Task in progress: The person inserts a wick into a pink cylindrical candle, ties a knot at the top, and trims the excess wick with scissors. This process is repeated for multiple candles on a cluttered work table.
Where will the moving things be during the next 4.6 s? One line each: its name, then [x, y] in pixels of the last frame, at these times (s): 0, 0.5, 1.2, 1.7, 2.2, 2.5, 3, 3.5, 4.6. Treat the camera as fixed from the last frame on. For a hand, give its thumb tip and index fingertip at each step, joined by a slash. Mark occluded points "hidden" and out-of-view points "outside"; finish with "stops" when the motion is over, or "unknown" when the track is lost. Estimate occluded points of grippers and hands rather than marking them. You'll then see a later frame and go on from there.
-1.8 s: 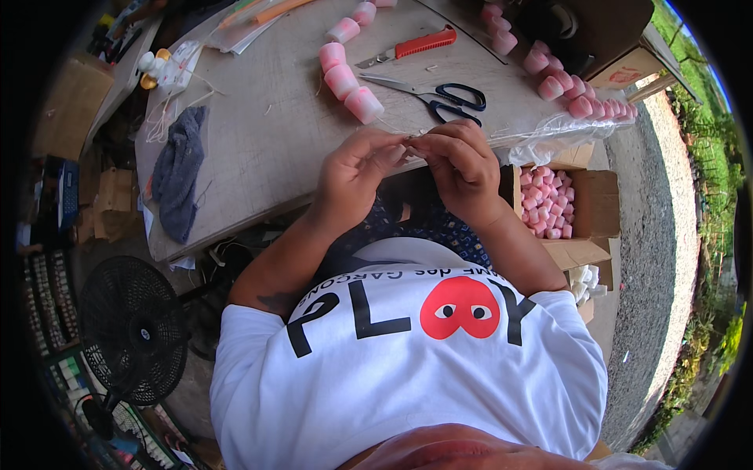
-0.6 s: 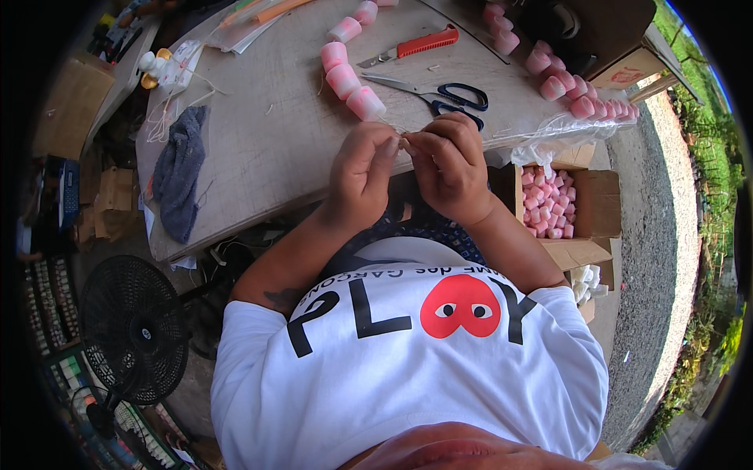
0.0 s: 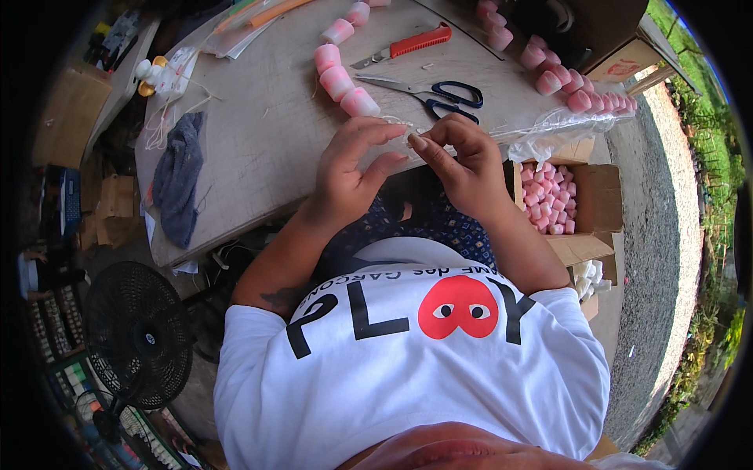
white wick string: [407, 128] [392, 131] [395, 130] [390, 137] [395, 140] [397, 139] [396, 138] [401, 142] [408, 144]
left hand: [394, 153]/[396, 131] [382, 139]/[379, 136] [379, 139]/[384, 128] [383, 149]/[376, 128] [387, 150]/[385, 136] [385, 152]/[387, 138] [379, 148]/[387, 132] [383, 152]/[389, 139] [388, 153]/[396, 144]
right hand: [416, 145]/[425, 147] [405, 146]/[392, 150] [409, 147]/[408, 136] [410, 158]/[413, 149] [408, 158]/[412, 146] [407, 159]/[408, 146] [413, 160]/[409, 146] [414, 160]/[412, 147] [415, 160]/[417, 151]

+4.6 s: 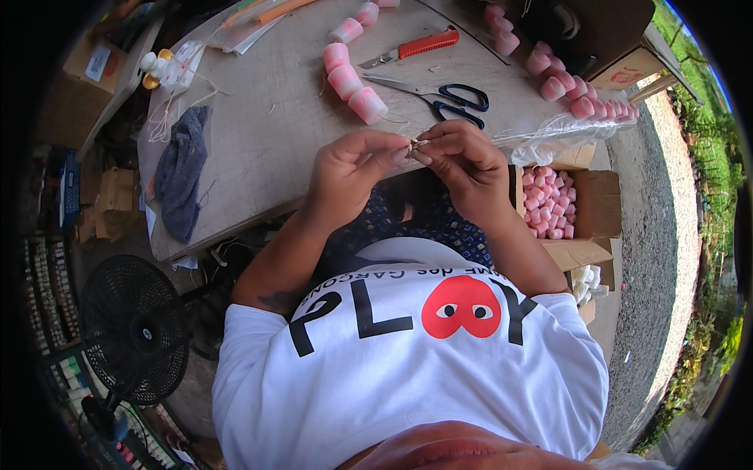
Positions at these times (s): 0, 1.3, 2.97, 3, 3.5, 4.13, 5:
pink cylindrical candle: [368, 106] [368, 106] [358, 79] [354, 81] [387, 106] [372, 110] [413, 121]
dark blue-handled scissors: [433, 95] [433, 95] [433, 95] [433, 95] [433, 95] [435, 94] [650, 163]
white wick string: [415, 145] [415, 155] [377, 133] [370, 125] [393, 94] [378, 103] [418, 117]
left hand: [396, 153]/[403, 144] [398, 151]/[395, 138] [363, 106]/[357, 68] [365, 106]/[349, 63] [396, 137]/[374, 77] [395, 131]/[378, 95] [434, 143]/[417, 107]
right hand: [422, 160]/[425, 152] [412, 171]/[408, 151] [438, 165]/[432, 118] [437, 155]/[430, 104] [379, 121]/[367, 100] [450, 103]/[447, 83] [565, 163]/[595, 111]

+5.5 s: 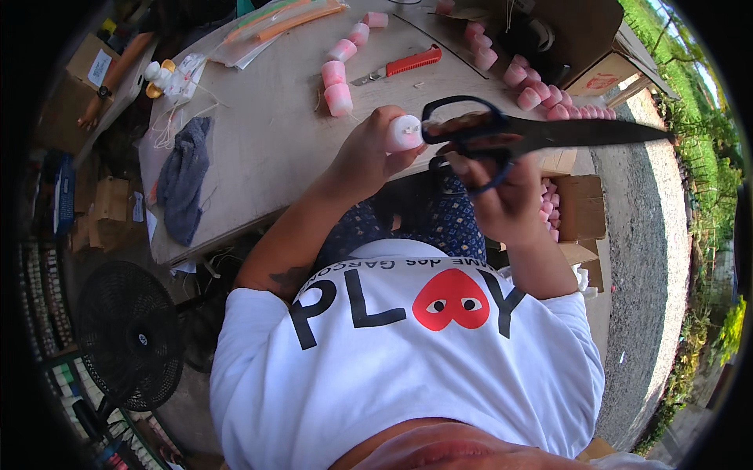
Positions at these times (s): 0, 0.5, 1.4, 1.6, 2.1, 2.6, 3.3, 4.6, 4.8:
pink cylindrical candle: [404, 133] [404, 131] [404, 124] [408, 128] [367, 102] [337, 95] hidden hidden hidden
dark blue-handled scissors: [522, 135] [490, 124] [507, 120] [534, 120] [615, 146] [406, 164] [598, 175] [462, 102] [462, 102]
white wick string: [408, 129] hidden hidden hidden hidden [365, 106] [376, 141] [422, 141] [437, 151]
left hand: [413, 149]/[398, 118] [420, 150]/[407, 115] [426, 152]/[408, 114] [428, 149]/[411, 114] [379, 105]/[386, 94] [307, 85]/[365, 76] [543, 196]/[539, 153] [417, 144]/[429, 139] [420, 161]/[432, 147]
right hand: [459, 166]/[465, 129] [453, 170]/[459, 135] [443, 158]/[453, 119] [458, 163]/[466, 123] [533, 191]/[545, 144] [417, 195]/[395, 195] [576, 200]/[573, 174] [429, 155]/[423, 147] [449, 152]/[446, 150]

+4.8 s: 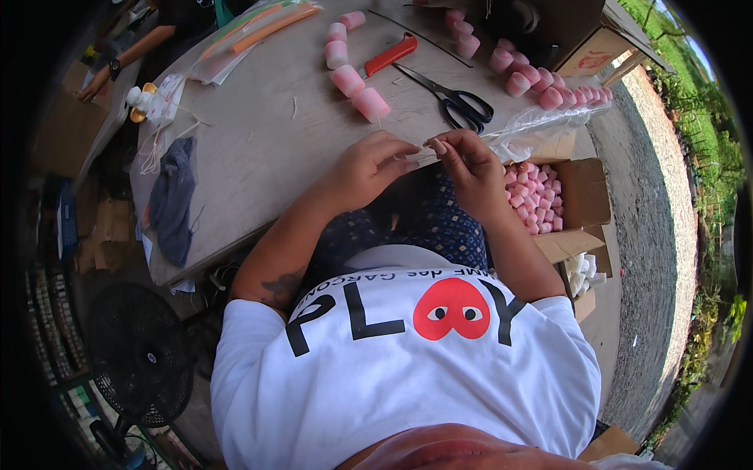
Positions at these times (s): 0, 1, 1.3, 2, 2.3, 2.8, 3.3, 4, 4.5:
white wick string: [420, 150] [411, 145] [409, 153] [399, 143] [397, 139] [400, 149] [403, 143] [399, 147] [394, 151]
left hand: [405, 162]/[417, 146] [403, 147]/[400, 143] [399, 145]/[393, 138] [395, 138]/[397, 139] [395, 136]/[392, 138] [401, 144]/[392, 144] [392, 137]/[392, 136] [395, 140]/[392, 142] [352, 112]/[373, 86]
right hand: [434, 149]/[432, 147] [428, 157]/[423, 149] [425, 160]/[420, 156] [402, 156]/[402, 147] [401, 152]/[405, 140] [409, 154]/[399, 150] [411, 152]/[410, 142] [410, 156]/[408, 146] [422, 170]/[419, 160]

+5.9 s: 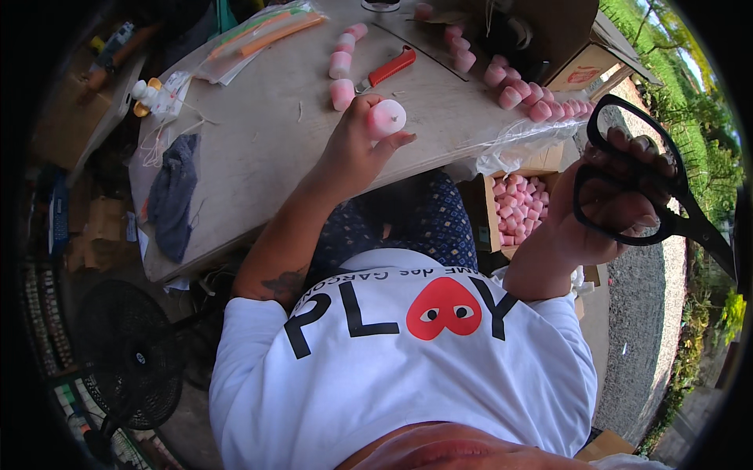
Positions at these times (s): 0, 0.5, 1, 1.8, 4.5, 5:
pink cylindrical candle: [386, 119] [395, 128] [398, 125] [323, 107] hidden hidden
dark blue-handled scissors: [678, 211] [633, 193] [554, 126] [388, 192] [430, 112] [430, 112]
white wick string: [392, 119] [402, 123] [402, 121] [355, 121] [361, 152] [365, 137]
left hand: [408, 142]/[387, 105] [415, 147]/[394, 115] [409, 143]/[389, 115] [310, 100]/[341, 89] [410, 253]/[397, 263] [325, 104]/[353, 84]
right hand: [616, 199]/[621, 131] [491, 162]/[501, 122] [479, 151]/[496, 113] [422, 206]/[384, 222] [664, 171]/[664, 91] [401, 179]/[382, 167]

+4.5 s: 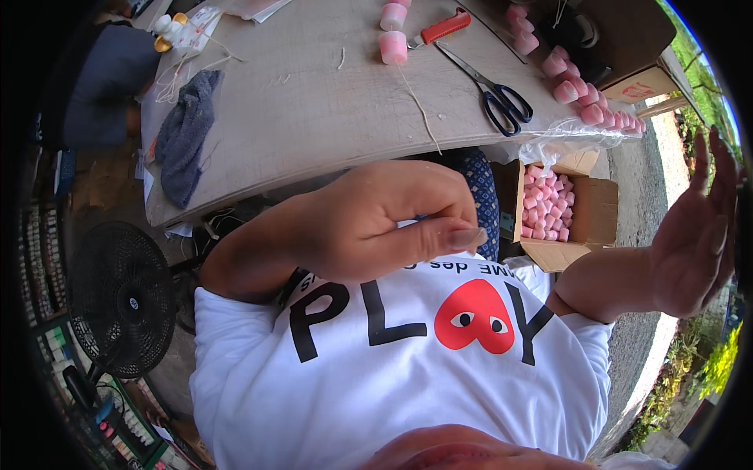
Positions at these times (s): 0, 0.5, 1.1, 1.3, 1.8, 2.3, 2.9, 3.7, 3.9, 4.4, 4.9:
pink cylindrical candle: [393, 47] [393, 51] [375, 92] [377, 93] [394, 86] stops
white wick string: [421, 112] [415, 97] [405, 148] [433, 159] [423, 159] [425, 145] [452, 139] [436, 138] [435, 136] [438, 118] [435, 123]
left hand: [459, 243]/[439, 249] [369, 54]/[405, 38] [370, 76]/[383, 59] [366, 85]/[382, 66] [419, 169]/[420, 140] [417, 153]/[411, 151] [433, 143]/[435, 136] [429, 124]/[425, 122] [427, 118]/[427, 119] [429, 116]/[424, 117] [428, 117]/[417, 118]

